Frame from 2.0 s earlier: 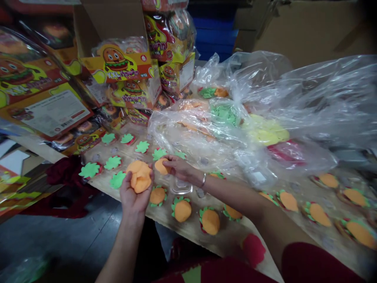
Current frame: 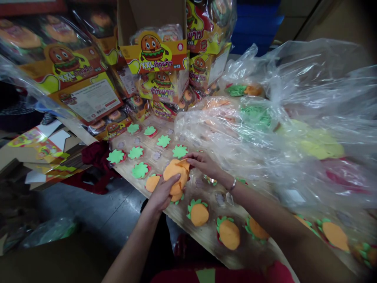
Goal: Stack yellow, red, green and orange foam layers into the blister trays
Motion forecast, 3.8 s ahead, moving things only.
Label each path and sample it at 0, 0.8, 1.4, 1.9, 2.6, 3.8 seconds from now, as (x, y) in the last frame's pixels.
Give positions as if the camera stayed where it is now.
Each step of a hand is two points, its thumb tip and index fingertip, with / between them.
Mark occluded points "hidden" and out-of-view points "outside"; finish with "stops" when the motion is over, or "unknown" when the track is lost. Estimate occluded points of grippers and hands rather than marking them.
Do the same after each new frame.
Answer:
stack of orange foam discs: (176, 175) (160, 175) (162, 171) (163, 174) (162, 175) (156, 176)
left hand: (183, 175)/(182, 168) (161, 176)/(164, 166) (153, 165)/(164, 161) (157, 163)/(166, 163) (173, 182)/(173, 170) (159, 181)/(159, 167)
right hand: (186, 162)/(181, 162) (182, 151)/(183, 149) (167, 161)/(167, 158) (163, 176)/(162, 169) (165, 176)/(164, 172) (165, 143)/(161, 139)

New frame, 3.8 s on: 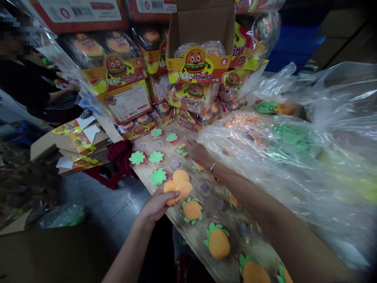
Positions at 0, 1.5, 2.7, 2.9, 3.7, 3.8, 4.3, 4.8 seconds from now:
stack of orange foam discs: (178, 186) (138, 177) (149, 189) (148, 185) (156, 185) (156, 185) (150, 178) (140, 177)
orange foam disc: hidden (174, 172) hidden hidden hidden hidden hidden (157, 178)
orange foam disc: hidden hidden hidden hidden (165, 175) (167, 174) (166, 164) (153, 157)
left hand: (181, 194)/(181, 177) (137, 177)/(139, 168) (148, 185)/(151, 178) (150, 188)/(150, 177) (154, 186)/(157, 177) (152, 184)/(156, 176) (152, 179)/(148, 175) (142, 175)/(137, 173)
right hand: (187, 152)/(183, 147) (175, 174)/(179, 171) (157, 181)/(155, 181) (154, 186)/(154, 181) (167, 176)/(166, 171) (169, 178)/(165, 171) (160, 168)/(162, 167) (153, 159)/(153, 154)

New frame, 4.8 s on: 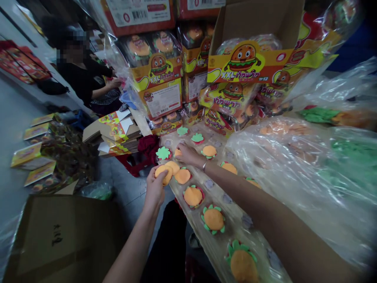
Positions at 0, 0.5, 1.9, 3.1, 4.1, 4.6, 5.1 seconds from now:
stack of orange foam discs: (167, 171) (179, 167) (168, 163) (177, 161) (201, 165) (217, 170) (249, 182)
left hand: (169, 170)/(164, 167) (180, 172)/(177, 165) (169, 159)/(163, 159) (177, 159)/(173, 159) (164, 152)/(161, 146) (187, 127)/(183, 126) (203, 139)/(202, 142)
right hand: (177, 155)/(178, 150) (181, 161)/(184, 163) (199, 135)/(196, 133) (183, 171)/(180, 162) (202, 167)/(201, 163) (220, 172)/(216, 169) (251, 179)/(245, 174)

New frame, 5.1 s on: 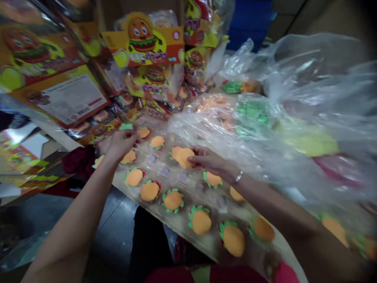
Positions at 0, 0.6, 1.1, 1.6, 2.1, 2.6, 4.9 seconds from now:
stack of orange foam discs: (186, 158) (227, 219) (290, 270) outside outside (271, 247) hidden
left hand: (139, 133)/(140, 136) (229, 214)/(230, 203) (302, 272)/(282, 243) outside/(302, 274) outside (280, 244)/(261, 233) unknown
right hand: (186, 155)/(183, 152) (342, 264)/(334, 262) outside outside/(333, 273) outside (354, 180)/(343, 174) (294, 101)/(291, 103)

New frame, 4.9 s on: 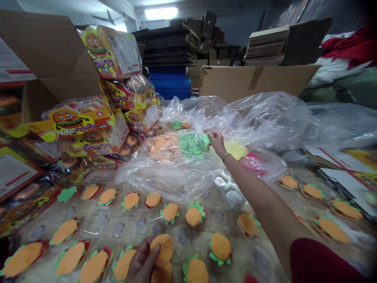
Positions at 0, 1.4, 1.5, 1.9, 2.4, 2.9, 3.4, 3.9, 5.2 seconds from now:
green foam lettuce piece: (205, 139) outside outside outside hidden hidden hidden hidden hidden
right hand: (208, 135)/(208, 136) outside outside outside outside outside outside outside outside

